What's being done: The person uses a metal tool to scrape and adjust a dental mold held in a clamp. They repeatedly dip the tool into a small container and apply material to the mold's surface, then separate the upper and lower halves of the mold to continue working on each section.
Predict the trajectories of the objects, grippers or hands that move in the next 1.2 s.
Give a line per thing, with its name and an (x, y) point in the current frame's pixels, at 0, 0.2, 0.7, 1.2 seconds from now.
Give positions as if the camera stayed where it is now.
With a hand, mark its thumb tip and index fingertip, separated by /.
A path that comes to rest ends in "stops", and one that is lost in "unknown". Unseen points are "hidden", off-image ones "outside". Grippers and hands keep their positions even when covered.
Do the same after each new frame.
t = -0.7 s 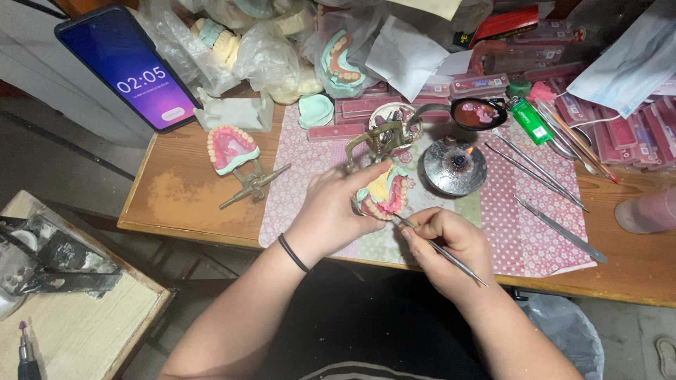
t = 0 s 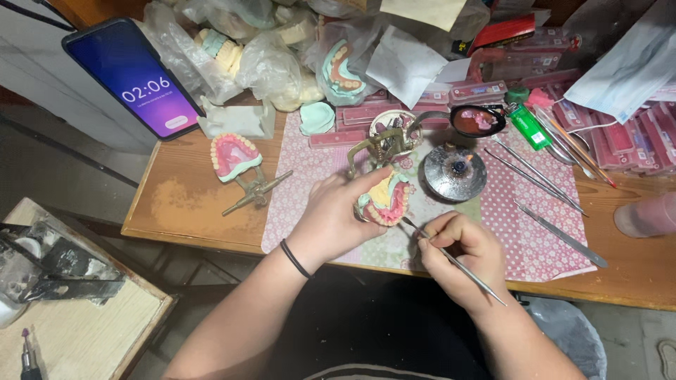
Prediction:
right hand: (419, 241)/(433, 251) (418, 238)/(431, 246) (418, 235)/(426, 243) (413, 232)/(424, 240)

